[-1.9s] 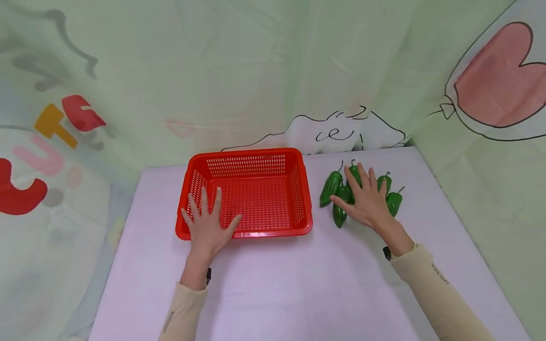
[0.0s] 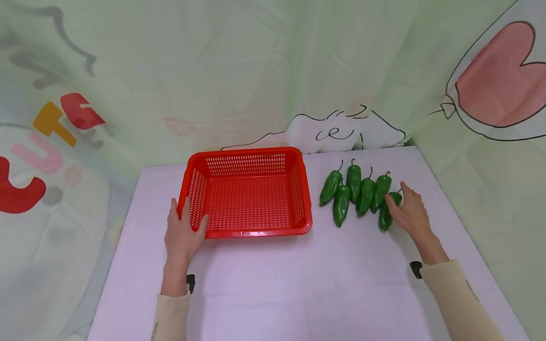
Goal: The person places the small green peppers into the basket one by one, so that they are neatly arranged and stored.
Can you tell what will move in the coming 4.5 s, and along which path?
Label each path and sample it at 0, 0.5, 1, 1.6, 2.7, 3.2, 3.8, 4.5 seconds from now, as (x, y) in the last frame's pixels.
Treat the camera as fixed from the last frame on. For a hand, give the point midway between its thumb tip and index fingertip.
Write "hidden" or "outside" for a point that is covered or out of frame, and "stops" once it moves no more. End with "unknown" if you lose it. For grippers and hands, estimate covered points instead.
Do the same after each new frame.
small green pepper: (389, 211) (389, 211) (387, 211) (387, 211) (374, 198) (342, 189) (323, 188) (279, 182)
right hand: (408, 188) (409, 191) (406, 194) (407, 199) (396, 182) (365, 170) (345, 169) (298, 164)

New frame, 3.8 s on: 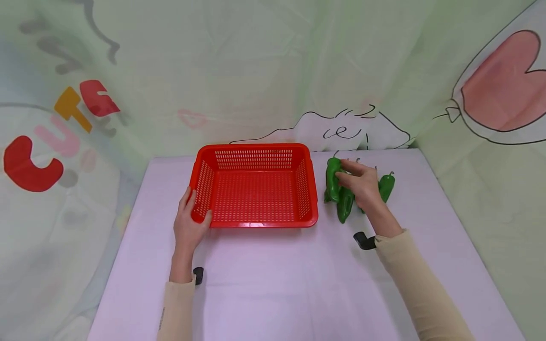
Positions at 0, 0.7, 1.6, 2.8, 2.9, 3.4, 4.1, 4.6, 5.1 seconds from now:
small green pepper: (333, 179) (290, 173) (233, 180) (218, 191) (218, 193) (215, 196) stops
right hand: (351, 167) (306, 160) (246, 168) (231, 181) (231, 181) (229, 183) (247, 164) (285, 157) (340, 155)

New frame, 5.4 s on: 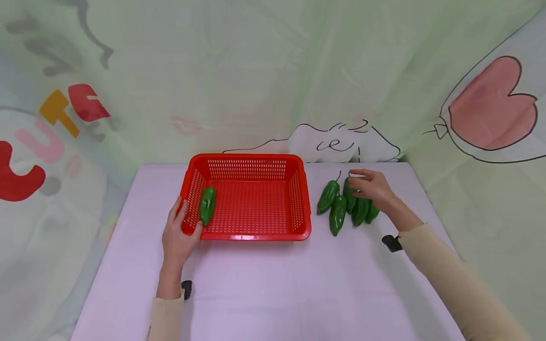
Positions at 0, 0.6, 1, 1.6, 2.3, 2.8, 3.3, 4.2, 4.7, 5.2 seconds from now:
small green pepper: (373, 208) (373, 208) (376, 205) (373, 204) (373, 198) (343, 182) (304, 172) (239, 185) (229, 190) (224, 197)
right hand: (362, 173) (395, 190) (394, 193) (389, 196) (392, 189) (364, 171) (324, 160) (257, 172) (246, 177) (239, 185)

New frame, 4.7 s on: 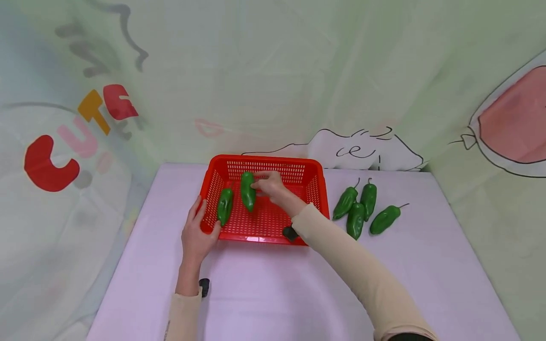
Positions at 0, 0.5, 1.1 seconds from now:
small green pepper: (248, 191) (243, 199) (238, 208)
right hand: (265, 180) (257, 187) (253, 195)

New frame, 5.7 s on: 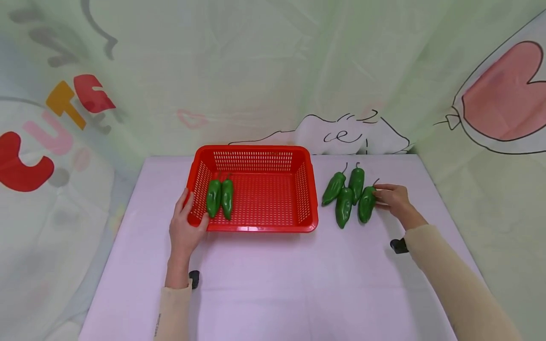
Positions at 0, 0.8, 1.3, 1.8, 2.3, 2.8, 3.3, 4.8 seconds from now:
small green pepper: (367, 204) (368, 203) (372, 195) (365, 182) (334, 169) (285, 168) (253, 181) (239, 199)
right hand: (387, 188) (386, 188) (390, 181) (385, 169) (352, 153) (302, 152) (265, 165) (253, 183)

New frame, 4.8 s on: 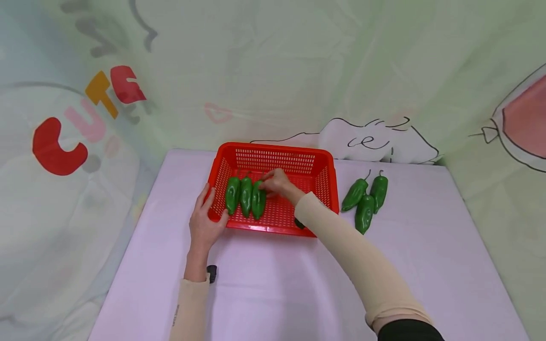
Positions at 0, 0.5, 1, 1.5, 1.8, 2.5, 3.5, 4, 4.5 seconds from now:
small green pepper: (379, 191) (379, 191) (379, 191) (379, 191) (379, 191) (379, 191) (378, 192) (380, 192) (382, 178)
right hand: (273, 183) (288, 167) (316, 158) (353, 163) (377, 169) (404, 189) (392, 193) (394, 192) (397, 177)

